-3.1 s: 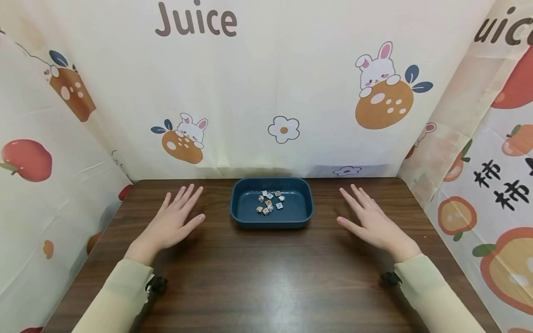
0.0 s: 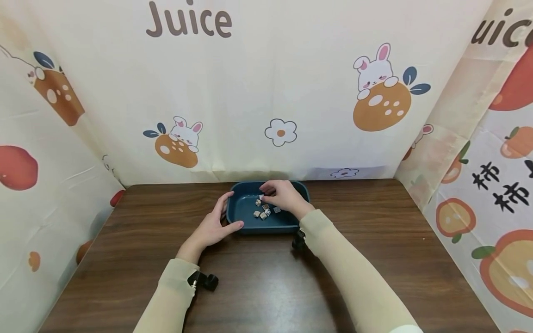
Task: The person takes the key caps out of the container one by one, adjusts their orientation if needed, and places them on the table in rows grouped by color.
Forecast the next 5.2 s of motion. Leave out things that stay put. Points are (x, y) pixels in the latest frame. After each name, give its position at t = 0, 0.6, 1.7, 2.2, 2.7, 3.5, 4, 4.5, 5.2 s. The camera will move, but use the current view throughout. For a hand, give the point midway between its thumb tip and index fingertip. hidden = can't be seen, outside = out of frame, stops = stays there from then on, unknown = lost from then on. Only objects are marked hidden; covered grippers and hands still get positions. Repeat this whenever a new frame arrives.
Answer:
white key cap: (261, 197) (260, 199) (259, 201) (259, 202) (260, 199) (261, 188) (267, 188) (268, 199) (263, 218)
right hand: (260, 195) (260, 200) (258, 201) (258, 203) (259, 201) (260, 189) (267, 190) (265, 202) (261, 221)

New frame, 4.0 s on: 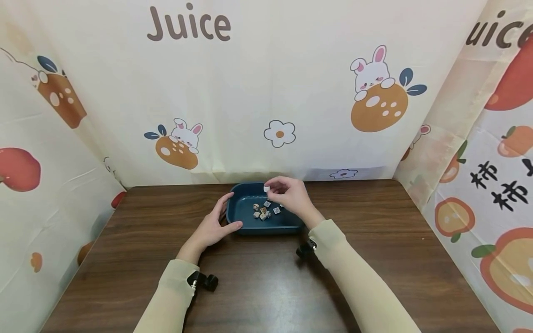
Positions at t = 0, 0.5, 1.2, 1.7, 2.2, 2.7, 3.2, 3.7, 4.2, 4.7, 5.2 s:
white key cap: (266, 189) (267, 200) (263, 218) (262, 222) (252, 245) (246, 250) (240, 249) stops
right hand: (266, 190) (265, 203) (261, 221) (260, 226) (250, 249) (244, 255) (239, 253) stops

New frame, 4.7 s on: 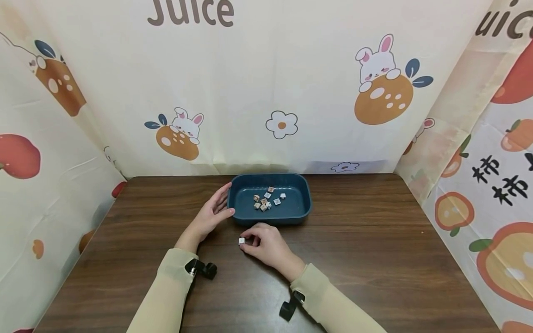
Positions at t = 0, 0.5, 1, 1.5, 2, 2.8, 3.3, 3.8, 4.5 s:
right hand: (240, 243) (240, 242) (243, 240) (256, 218) (271, 189) (264, 193) stops

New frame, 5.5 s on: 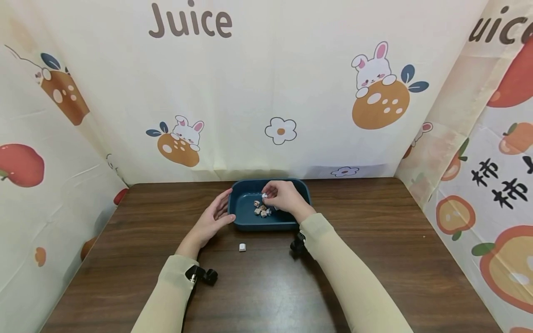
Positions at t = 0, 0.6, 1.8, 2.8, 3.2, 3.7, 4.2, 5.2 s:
white key cap: (265, 196) (265, 194) (261, 195) (269, 202) (269, 213) (268, 226) (259, 242) (256, 245)
right hand: (262, 199) (264, 196) (260, 197) (268, 205) (266, 217) (266, 230) (256, 246) (254, 248)

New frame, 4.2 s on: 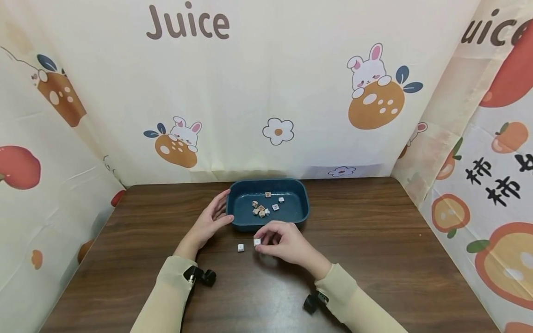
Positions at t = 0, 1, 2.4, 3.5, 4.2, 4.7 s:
right hand: (254, 246) (252, 248) (251, 249) (252, 249) (253, 250) (266, 215)

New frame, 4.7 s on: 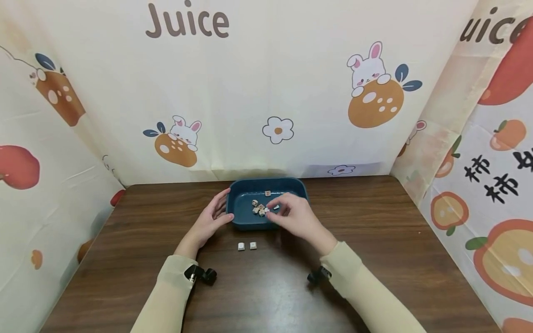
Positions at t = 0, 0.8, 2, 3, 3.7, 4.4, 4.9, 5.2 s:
white key cap: (266, 210) (266, 210) (267, 208) (267, 203) (266, 201) (265, 200) stops
right hand: (266, 214) (263, 200) (264, 211) (262, 206) (262, 203) stops

